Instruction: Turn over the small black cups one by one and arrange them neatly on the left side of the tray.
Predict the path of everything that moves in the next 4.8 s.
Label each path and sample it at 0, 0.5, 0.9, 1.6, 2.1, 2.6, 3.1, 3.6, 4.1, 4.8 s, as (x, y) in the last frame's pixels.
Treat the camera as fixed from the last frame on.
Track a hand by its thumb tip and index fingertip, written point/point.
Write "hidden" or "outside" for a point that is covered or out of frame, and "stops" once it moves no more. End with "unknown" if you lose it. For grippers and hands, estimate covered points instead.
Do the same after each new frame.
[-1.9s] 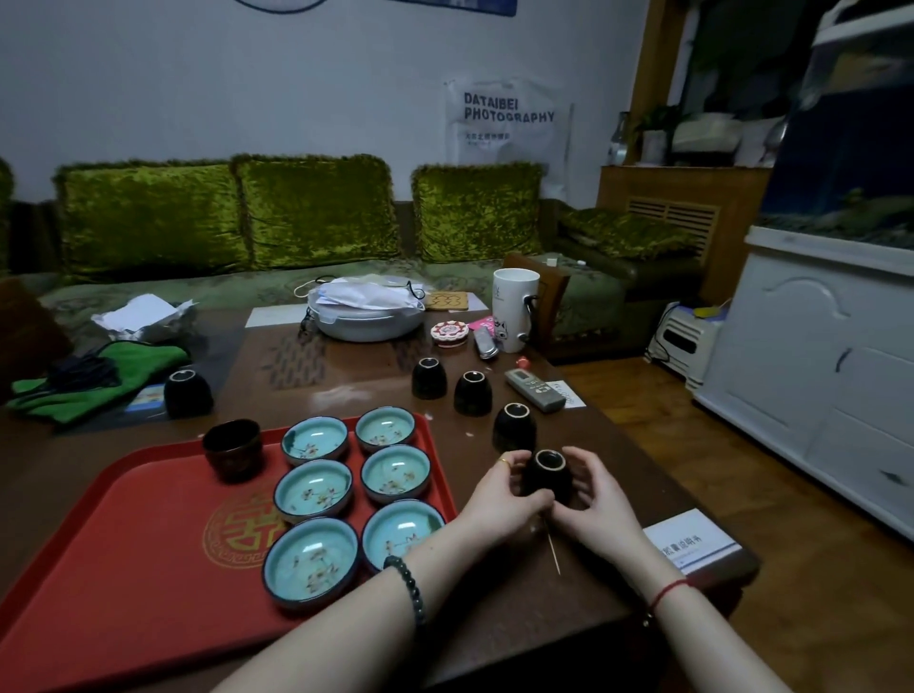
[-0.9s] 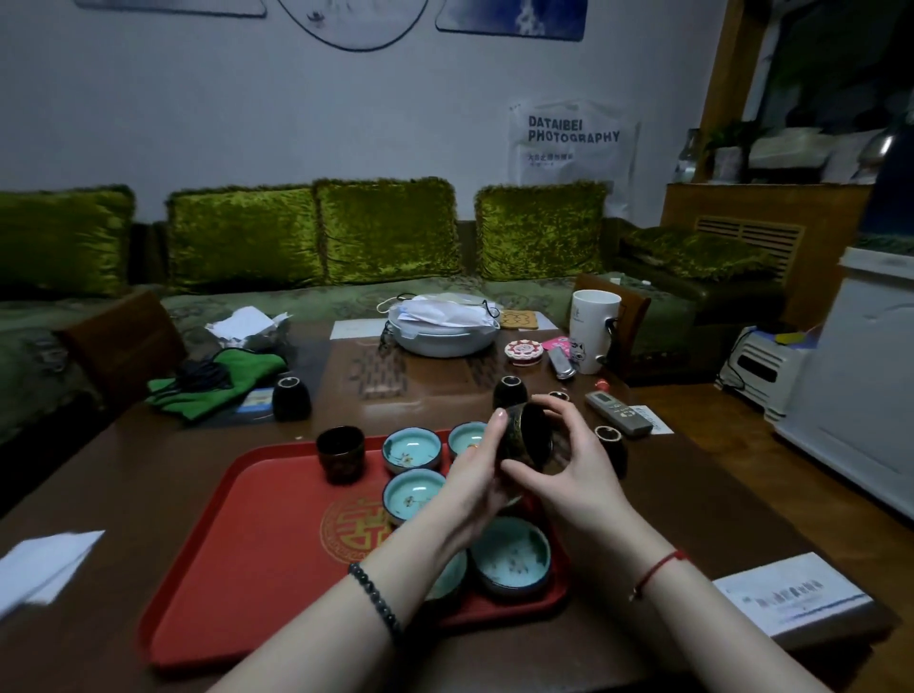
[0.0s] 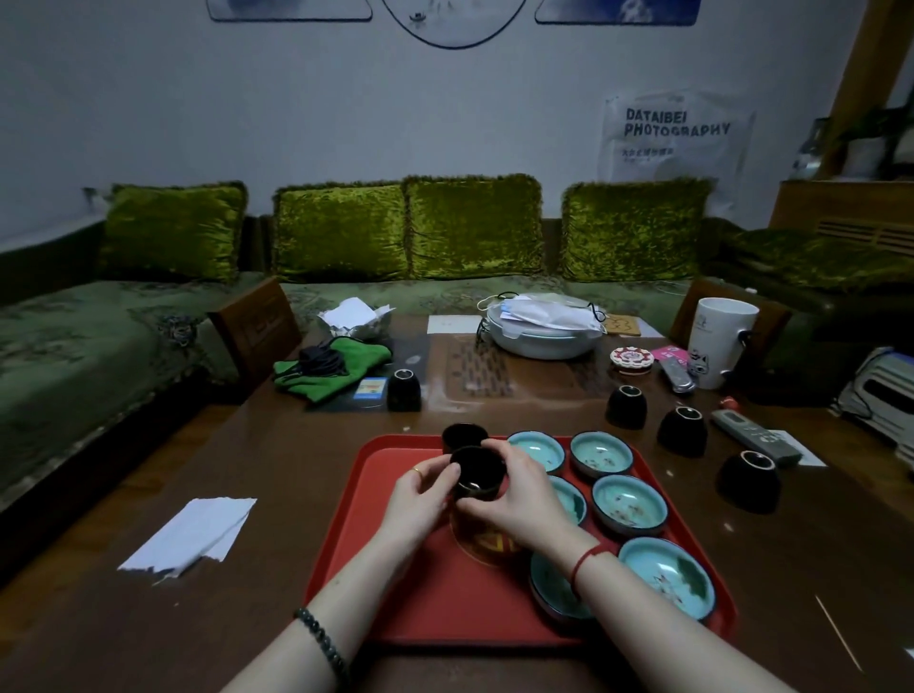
small black cup: (477, 473) (469, 489) stops
small black cup: (748, 480) (748, 480) (748, 480) (748, 480) (751, 478) (749, 473) (685, 460) (544, 485) (478, 543) (474, 560)
left hand: (456, 468)/(459, 457) (447, 485)/(450, 469) (454, 439)/(450, 419) (677, 443)/(665, 422) (757, 478)/(730, 449) (773, 482)/(742, 446) (683, 446)/(699, 452) (531, 490)/(532, 462) (459, 549)/(468, 514) (452, 516)/(463, 483)
right hand: (457, 497)/(478, 439) (452, 514)/(471, 447) (494, 488)/(518, 418) (711, 489)/(739, 435) (746, 497)/(774, 449) (751, 504)/(759, 449) (675, 489)/(700, 417) (525, 518)/(544, 439) (455, 583)/(463, 487) (487, 567)/(493, 478)

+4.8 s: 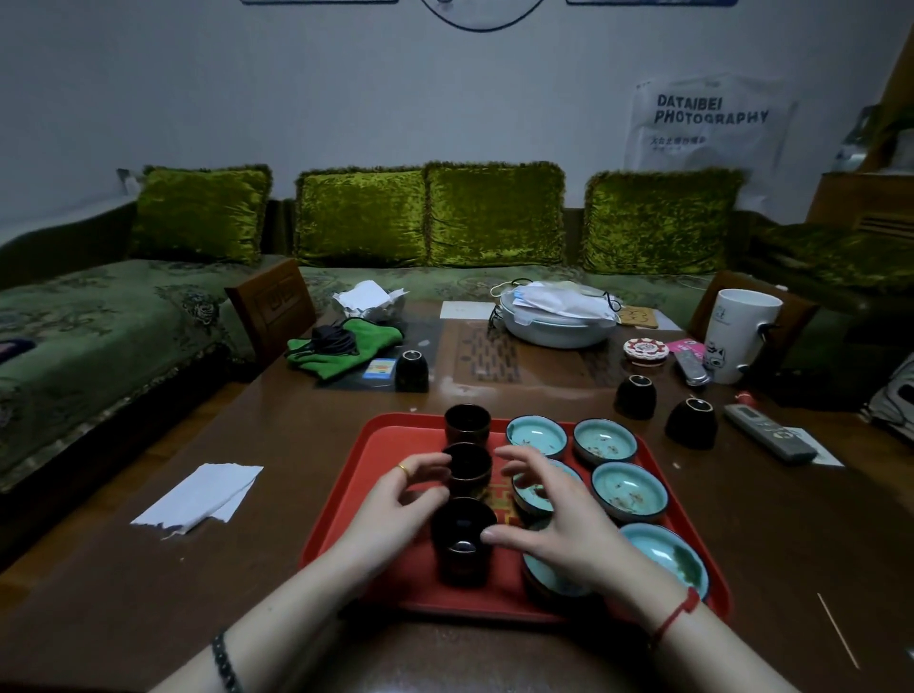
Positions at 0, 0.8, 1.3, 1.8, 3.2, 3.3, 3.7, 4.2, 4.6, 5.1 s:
small black cup: (691, 421) (691, 421) (694, 419) (685, 403) (411, 398) (409, 407) (403, 418) stops
left hand: (446, 490)/(458, 458) (648, 408)/(645, 384) (699, 419)/(683, 393) (708, 412)/(680, 383) (408, 412)/(400, 383) (406, 418)/(401, 387) (402, 427)/(397, 398) (410, 429)/(395, 383) (470, 385)/(455, 344) (597, 397)/(577, 362)
right hand: (476, 539)/(487, 454) (669, 438)/(692, 387) (681, 442)/(703, 401) (680, 432)/(690, 385) (399, 419)/(402, 375) (396, 426)/(398, 385) (392, 436)/(396, 392) (451, 415)/(458, 362) (564, 404)/(576, 354) (643, 415)/(668, 374)

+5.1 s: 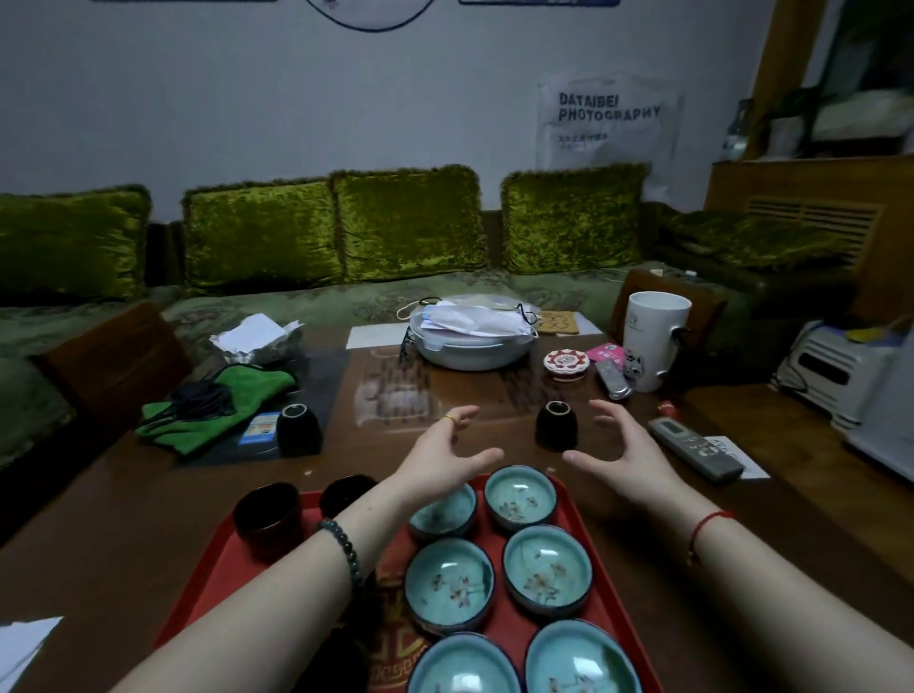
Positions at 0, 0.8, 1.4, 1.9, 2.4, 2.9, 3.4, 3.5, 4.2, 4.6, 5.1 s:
small black cup: (556, 424) (553, 422) (516, 390) (430, 405) (278, 481) (231, 567) (239, 587) stops
left hand: (503, 450)/(480, 403) (565, 429)/(543, 399) (544, 396)/(513, 373) (422, 389)/(427, 398) (244, 479)/(250, 462) (206, 591)/(213, 535) (212, 597)/(221, 545) (212, 592)/(221, 541) (225, 463)/(224, 436) (276, 428)/(266, 410) (303, 427)/(287, 408)
right hand: (559, 459)/(583, 402) (557, 447)/(564, 409) (528, 420)/(529, 368) (419, 429)/(444, 358) (233, 527)/(264, 417) (185, 616)/(212, 515) (204, 644)/(225, 544) (201, 649)/(223, 544) (281, 471)/(301, 412) (299, 441)/(317, 393) (296, 452)/(301, 414)

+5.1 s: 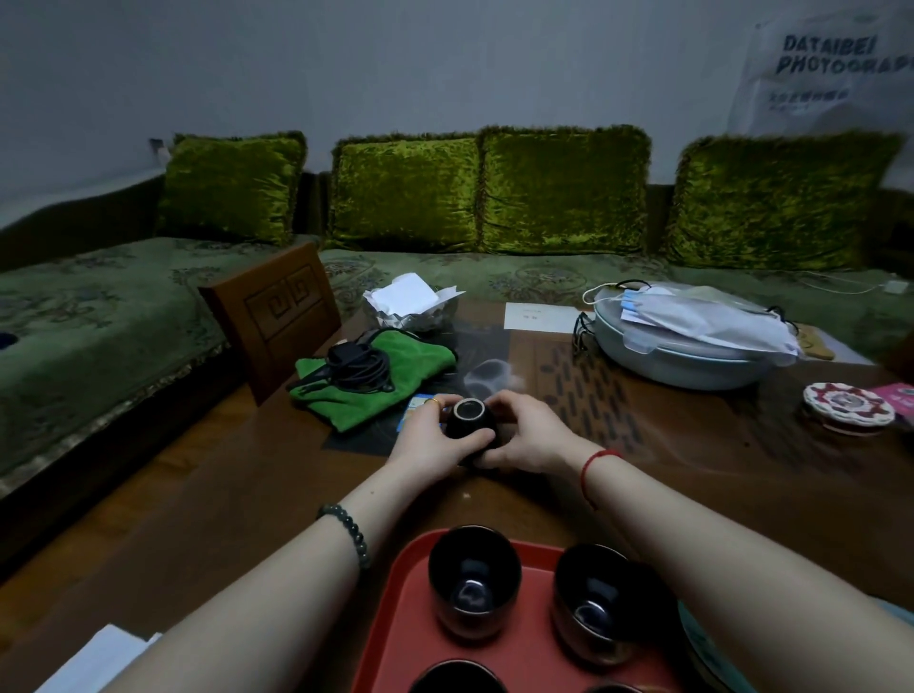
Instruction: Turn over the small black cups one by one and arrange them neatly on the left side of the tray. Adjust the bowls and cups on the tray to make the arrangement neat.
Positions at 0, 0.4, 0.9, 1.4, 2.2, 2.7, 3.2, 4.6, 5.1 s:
small black cup: (470, 423) (460, 399) (462, 595) outside outside outside outside stops
turquoise floral bowl: (707, 650) (707, 650) (707, 650) (707, 650) (707, 650) (707, 650) (707, 650) (792, 652) (777, 644)
turquoise floral bowl: outside outside outside outside outside outside outside outside (912, 669)
left hand: (490, 432)/(465, 399) (465, 398)/(453, 372) (444, 574)/(472, 549) outside outside outside unknown
right hand: (475, 461)/(479, 410) (466, 444)/(472, 363) (472, 668)/(495, 472) outside outside outside unknown

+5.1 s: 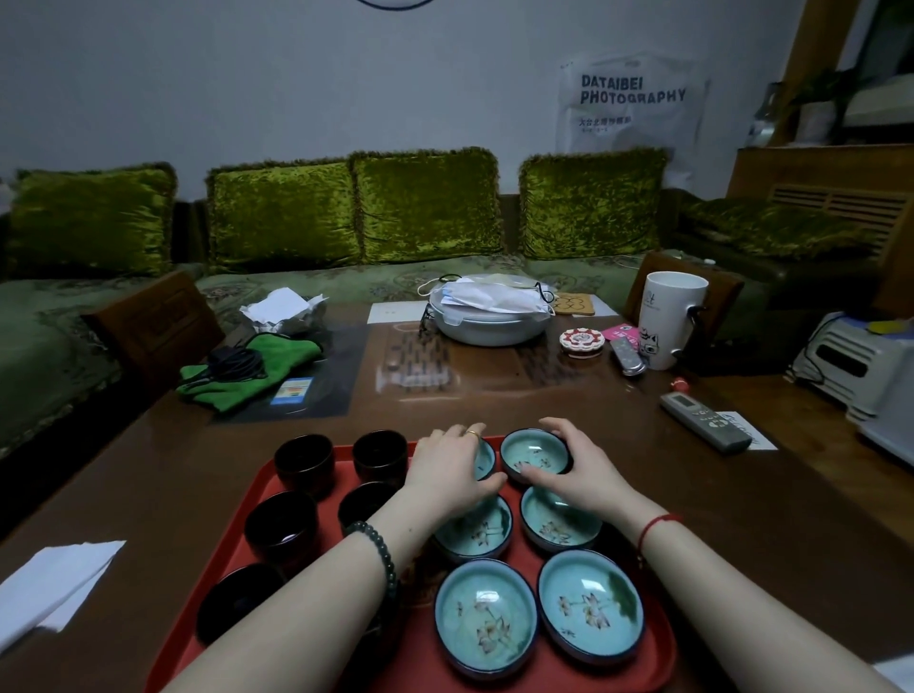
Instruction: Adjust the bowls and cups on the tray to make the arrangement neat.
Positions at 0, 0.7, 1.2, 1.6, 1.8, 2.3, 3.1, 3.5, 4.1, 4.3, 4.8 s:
small black cup: (352, 636) (352, 636) (352, 636) (352, 636) (352, 636) (352, 636) (352, 636) (357, 615) (366, 605) stops
small black cup: (236, 602) (236, 602) (236, 602) (236, 602) (236, 602) (236, 602) (242, 611) (246, 616) (254, 615) stops
turquoise floral bowl: (486, 616) (486, 616) (486, 616) (486, 616) (486, 616) (487, 615) (466, 631) stops
left hand: (507, 473)/(479, 417) (503, 484)/(473, 424) (473, 537)/(473, 495) (457, 515)/(466, 484) (464, 513)/(469, 488) (507, 665)/(490, 536) (322, 569)/(298, 464) (269, 652)/(242, 533) (254, 589)/(234, 506) (268, 546)/(252, 471) (290, 539)/(285, 465)
right hand: (517, 468)/(534, 420) (547, 481)/(561, 420) (549, 539)/(559, 460) (540, 537)/(554, 459) (537, 534)/(552, 461) (570, 658)/(584, 536) (398, 613)/(413, 495) (321, 661)/(348, 519) (327, 596)/(357, 491) (349, 535)/(375, 452) (349, 537)/(365, 452)

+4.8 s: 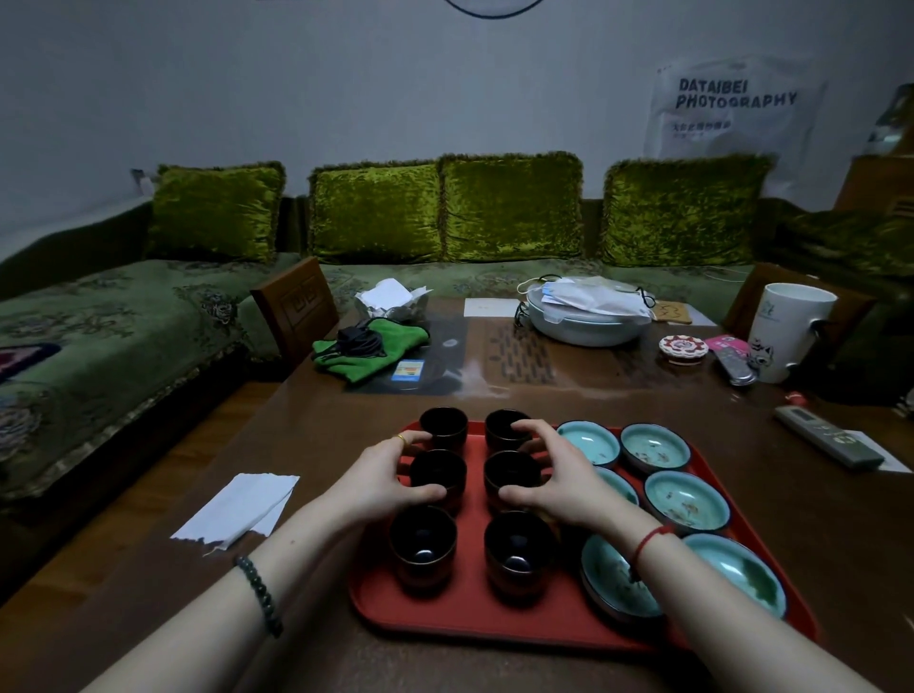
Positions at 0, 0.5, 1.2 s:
left hand: (446, 489)/(435, 428) (435, 439)/(422, 397) (446, 429)/(429, 397)
right hand: (495, 494)/(506, 424) (509, 439)/(526, 397) (499, 434)/(512, 393)

